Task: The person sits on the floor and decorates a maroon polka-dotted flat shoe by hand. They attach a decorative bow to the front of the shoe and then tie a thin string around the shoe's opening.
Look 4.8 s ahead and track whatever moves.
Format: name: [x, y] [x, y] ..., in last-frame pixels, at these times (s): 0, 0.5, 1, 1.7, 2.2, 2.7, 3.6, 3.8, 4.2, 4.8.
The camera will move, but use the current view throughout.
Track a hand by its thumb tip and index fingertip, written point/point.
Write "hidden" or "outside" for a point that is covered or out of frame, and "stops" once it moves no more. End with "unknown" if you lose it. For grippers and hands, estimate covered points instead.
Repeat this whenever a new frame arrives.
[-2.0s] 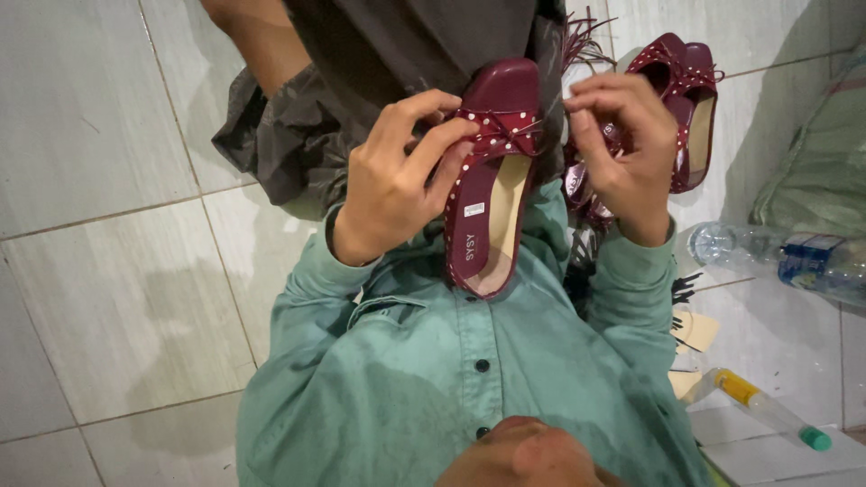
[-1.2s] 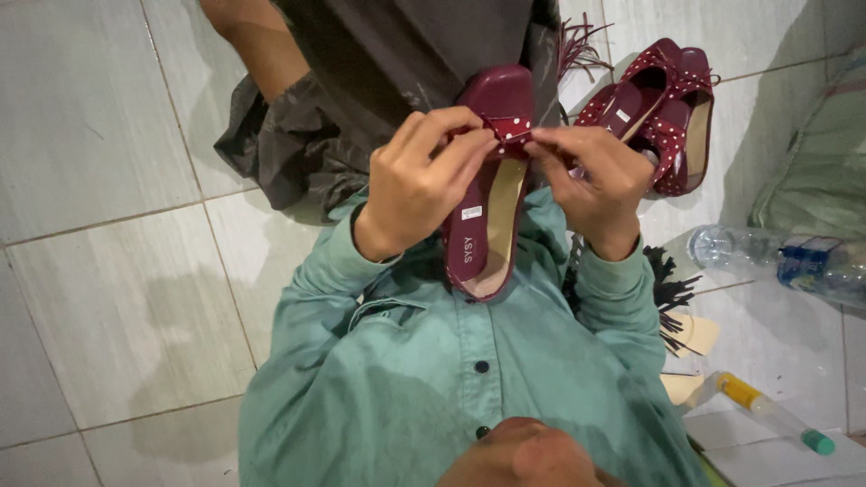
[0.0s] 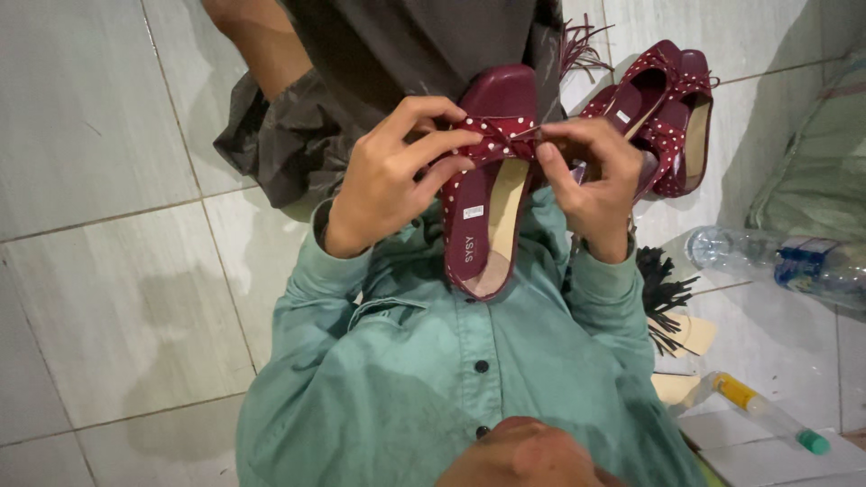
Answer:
left hand: [467, 162]/[472, 135] [488, 158]/[480, 132] [484, 154]/[477, 111] [500, 155]/[510, 132] [491, 141]/[494, 119] [493, 126]/[480, 120] [477, 149]/[459, 110] [489, 170]/[492, 141] [495, 157]/[511, 132] [471, 138]/[474, 112]
right hand: [544, 143]/[549, 126] [546, 142]/[556, 128] [558, 127]/[563, 111] [530, 123]/[536, 108] [550, 127]/[557, 120] [520, 152]/[538, 154] [562, 132]/[572, 121] [539, 123]/[547, 115] [539, 117]/[529, 123] [545, 122]/[551, 103]

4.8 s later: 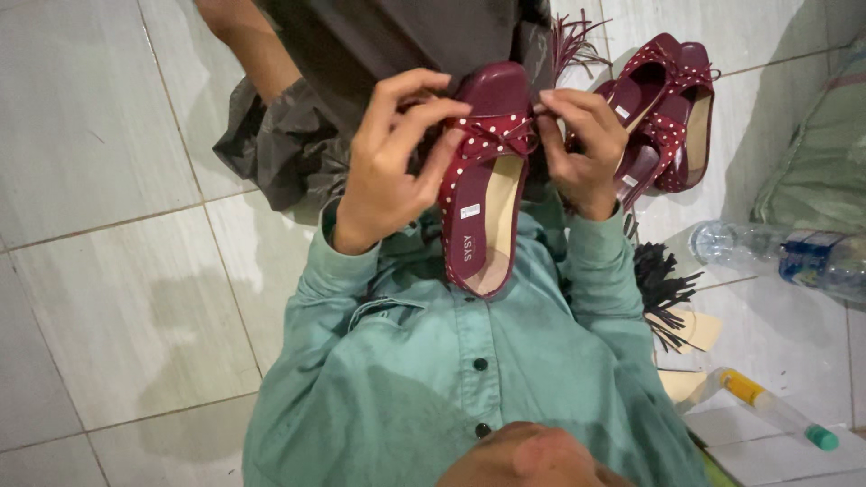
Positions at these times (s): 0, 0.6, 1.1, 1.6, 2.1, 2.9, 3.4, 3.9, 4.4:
left hand: [464, 136]/[466, 110] [470, 155]/[466, 136] [465, 131]/[459, 105] [461, 163]/[448, 137] [479, 160]/[471, 143] [489, 140]/[476, 130] [489, 139]/[477, 124] [459, 142]/[443, 122] [469, 151]/[461, 133]
right hand: [542, 116]/[548, 97] [540, 132]/[547, 123] [572, 126]/[565, 109] [541, 148]/[540, 122] [536, 153]/[536, 125] [536, 153]/[534, 128] [536, 151]/[533, 126] [537, 150]/[535, 125] [524, 171]/[534, 125]

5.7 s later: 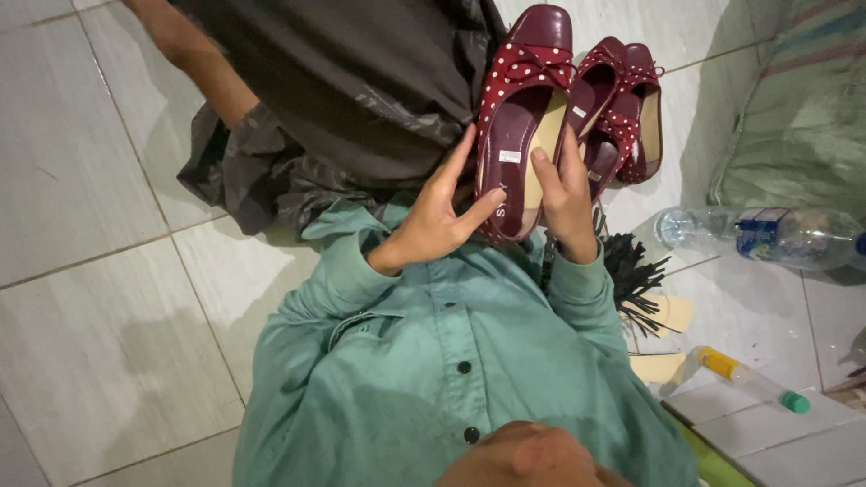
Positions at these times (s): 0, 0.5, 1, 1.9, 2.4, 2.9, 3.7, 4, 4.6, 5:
maroon polka-dot flat shoe: [524, 124] [522, 128] [474, 168] [412, 198] [415, 198] [413, 193] [415, 195] [420, 188] [584, 129] [591, 153]
left hand: [499, 199]/[473, 125] [497, 203]/[473, 128] [469, 193]/[415, 108] [430, 167]/[420, 144] [426, 166]/[419, 146] [402, 174]/[389, 122] [396, 181]/[389, 122] [407, 196]/[389, 117] [434, 187]/[417, 115] [379, 155]/[368, 115]
right hand: [538, 150]/[551, 107] [527, 156]/[542, 110] [488, 216]/[504, 151] [457, 141]/[464, 133] [458, 144]/[463, 138] [472, 150]/[469, 134] [484, 149]/[477, 127] [473, 163]/[475, 119] [584, 149]/[594, 129] [563, 76]/[585, 51]

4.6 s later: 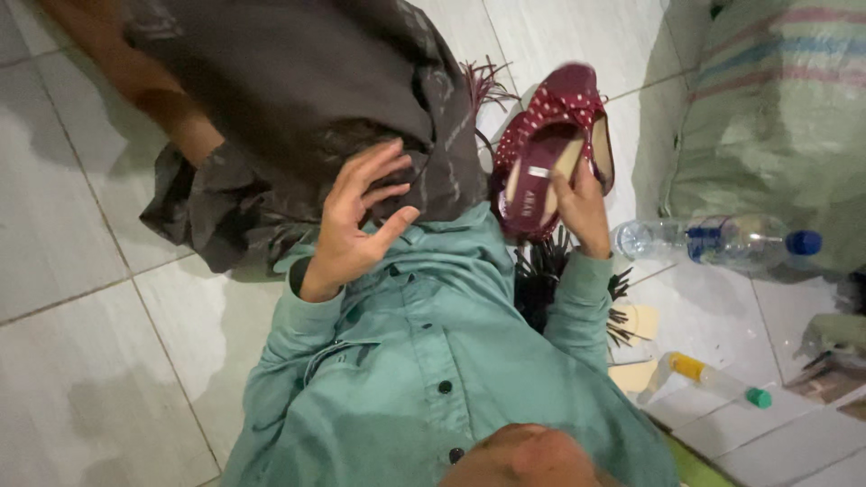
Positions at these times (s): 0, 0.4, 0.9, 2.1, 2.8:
maroon polka-dot flat shoe: [547, 152] [555, 173] stops
maroon polka-dot flat shoe: hidden hidden hidden [228, 36] [343, 75]
thin maroon string: hidden hidden hidden [590, 36] [531, 61]
left hand: [413, 211]/[394, 145] [359, 184]/[347, 147] [260, 118]/[260, 109] [235, 44]/[225, 52] [426, 228]/[403, 227]
right hand: [548, 170]/[555, 151] [523, 106]/[541, 84] [477, 92]/[491, 84] [574, 37]/[573, 24] [534, 77]/[538, 61]

